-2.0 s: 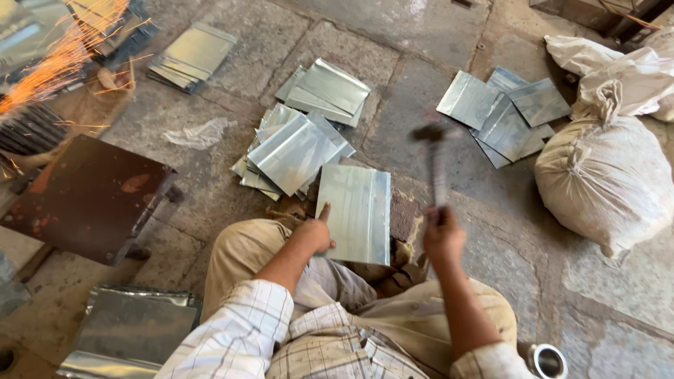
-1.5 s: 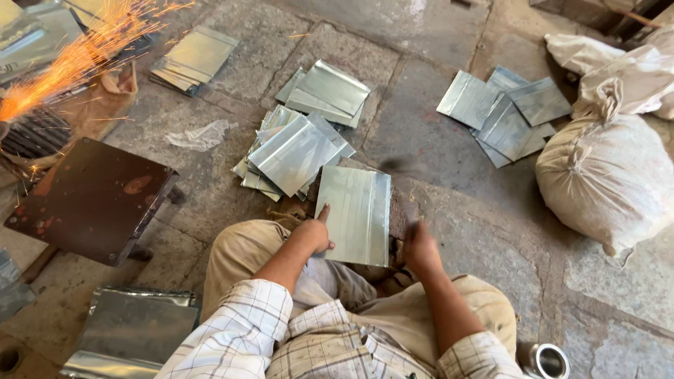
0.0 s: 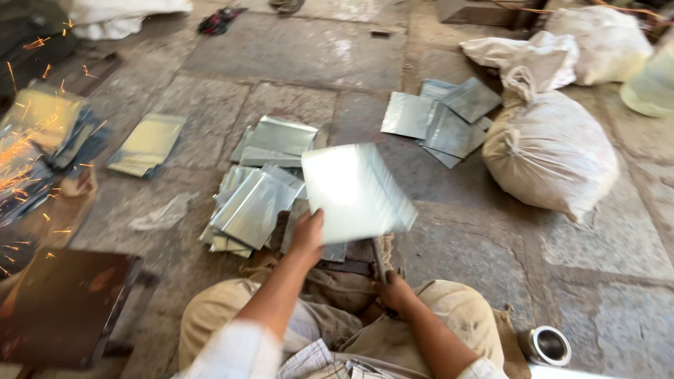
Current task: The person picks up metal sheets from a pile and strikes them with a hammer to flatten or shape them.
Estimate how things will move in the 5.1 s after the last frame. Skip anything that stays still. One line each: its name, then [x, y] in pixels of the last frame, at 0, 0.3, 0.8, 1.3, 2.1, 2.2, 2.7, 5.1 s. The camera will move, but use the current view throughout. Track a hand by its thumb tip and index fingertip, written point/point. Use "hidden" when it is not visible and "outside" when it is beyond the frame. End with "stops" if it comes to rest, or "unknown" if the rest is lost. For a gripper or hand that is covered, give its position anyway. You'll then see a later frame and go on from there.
hammer: [378, 261] [376, 257] [379, 257] [380, 259] [382, 261] [383, 261] [383, 263] [449, 168]
silver ridged metal sheet: [356, 194] [434, 128] stops
silver ridged metal sheet: [253, 210] [253, 210] [253, 210] [247, 208] [233, 197] [236, 194] [315, 234] [286, 209]
left hand: [327, 202]/[330, 203] [393, 162]/[399, 163] [254, 217]/[257, 222] [237, 225]/[240, 243] [234, 216]/[234, 216] [232, 216]/[232, 214] [273, 233]/[277, 231] [278, 228]/[262, 232]
right hand: [373, 279]/[378, 278] [371, 281]/[377, 280] [369, 283]/[379, 284] [372, 285]/[379, 288] [373, 281]/[380, 285] [374, 280]/[381, 284] [379, 273]/[384, 280] [439, 214]/[428, 221]

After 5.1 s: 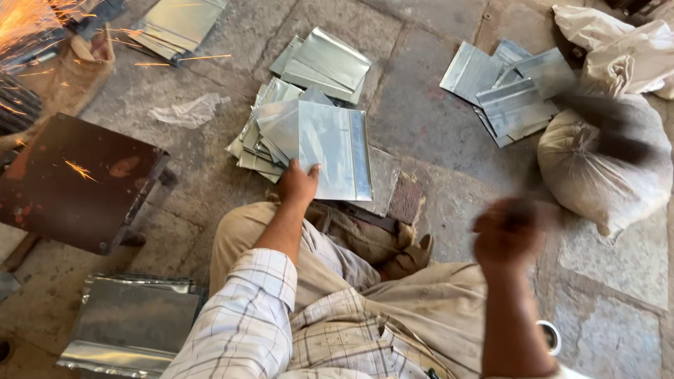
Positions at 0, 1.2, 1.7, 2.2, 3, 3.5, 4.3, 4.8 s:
hammer: [563, 168] [407, 210] [618, 315] [610, 212] [666, 261] [454, 177] [518, 169] [406, 205]
silver ridged metal sheet: [334, 152] [341, 159] [344, 165] [348, 172] [348, 179] [348, 185] stops
left hand: [320, 170]/[300, 168] [324, 172]/[303, 164] [326, 177]/[306, 168] [327, 181]/[306, 164] stops
right hand: [528, 213]/[512, 216] [410, 252]/[415, 251] [500, 232]/[498, 230] [547, 214]/[548, 215] [602, 236]/[613, 230] [447, 230]/[446, 229] [490, 209]/[492, 211] [414, 236]/[417, 229]

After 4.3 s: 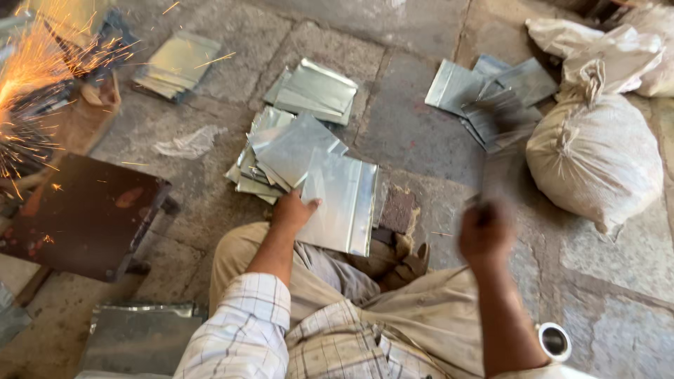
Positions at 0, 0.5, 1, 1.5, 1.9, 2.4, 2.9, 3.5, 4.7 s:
hammer: [493, 168] [398, 215] [633, 246] [485, 158] [467, 198] [552, 134] [420, 177] [399, 194] [414, 215]
left hand: [321, 202]/[301, 191] [321, 200]/[300, 186] [321, 200]/[301, 183] [322, 200]/[301, 177] [321, 202]/[302, 177] [318, 202]/[302, 177] [316, 203]/[301, 179] [316, 204]/[301, 182] [311, 192]/[306, 198]
right hand: [472, 209]/[475, 211] [409, 245]/[411, 238] [530, 198]/[531, 198] [466, 206]/[466, 209] [430, 208]/[432, 206] [490, 177]/[495, 179] [417, 214]/[421, 211] [405, 229]/[409, 223] [410, 240]/[414, 245]

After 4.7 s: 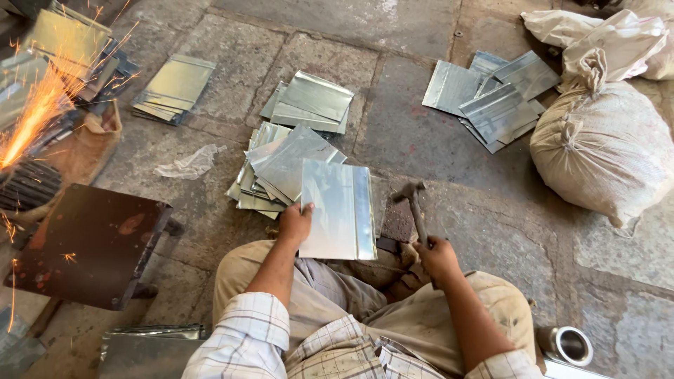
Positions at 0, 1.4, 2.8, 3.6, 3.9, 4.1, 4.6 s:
hammer: [418, 219] [585, 238] [500, 232] [393, 245] [469, 185] [498, 238] [542, 173]
silver ridged metal sheet: [337, 210] [313, 191] [320, 196] [320, 197] [326, 198] [333, 199] [334, 202]
left hand: [312, 203]/[308, 210] [308, 199]/[283, 200] [314, 202]/[289, 198] [314, 202]/[289, 196] stops
right hand: [416, 245]/[420, 250] [511, 217]/[509, 213] [475, 243]/[473, 232] [409, 251]/[407, 250] [468, 223]/[466, 216] [470, 254]/[471, 256] [523, 204]/[509, 199]

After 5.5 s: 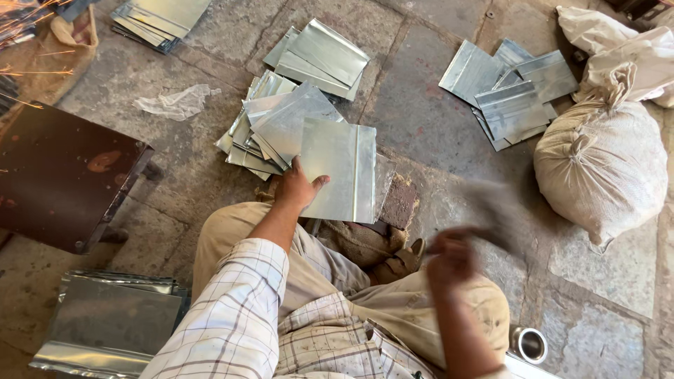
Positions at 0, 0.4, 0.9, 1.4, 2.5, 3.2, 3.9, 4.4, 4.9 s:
hammer: [472, 232] [541, 174] [406, 202] [416, 222] [610, 190] [626, 246] [623, 253] [509, 157] [409, 198]
silver ridged metal sheet: [337, 171] [340, 171] [337, 171] [340, 174] [341, 184] stops
left hand: [329, 179]/[297, 159] [329, 181]/[298, 157] [327, 180]/[296, 154] [329, 182]/[297, 155] [331, 188]/[301, 162] [330, 189]/[299, 163] [326, 190]/[296, 168] [327, 194]/[294, 158] [332, 202]/[295, 155]
right hand: [439, 232]/[439, 225] [522, 209]/[513, 212] [408, 223]/[416, 211] [401, 231]/[408, 224] [557, 221]/[556, 196] [558, 238]/[560, 226] [530, 229]/[542, 217] [498, 197]/[502, 192] [409, 216]/[411, 213]

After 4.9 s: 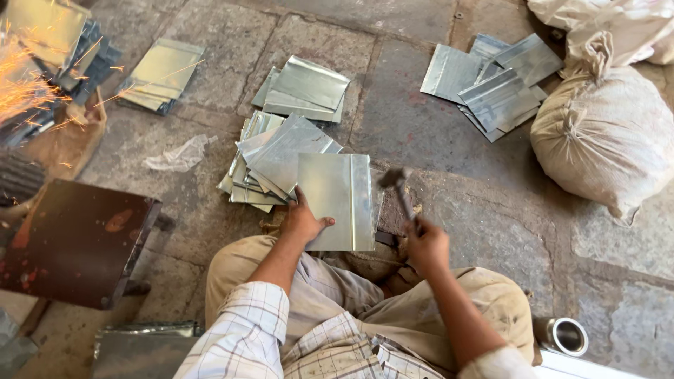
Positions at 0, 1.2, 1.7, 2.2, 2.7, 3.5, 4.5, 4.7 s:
hammer: [406, 205] [426, 209] [573, 172] [402, 204] [487, 210] [394, 218] [524, 131] [564, 199]
left hand: [334, 222]/[293, 185] [329, 227]/[291, 185] [328, 226]/[295, 182] [322, 223]/[293, 180] [317, 198]/[291, 179] [315, 198]/[288, 179] [317, 205]/[293, 182] [318, 205]/[292, 183]
right hand: [409, 223]/[411, 220] [424, 226]/[418, 219] [538, 208]/[536, 192] [405, 224]/[409, 219] [454, 216]/[452, 214] [404, 227]/[407, 222] [499, 175]/[497, 177] [481, 203]/[490, 184]

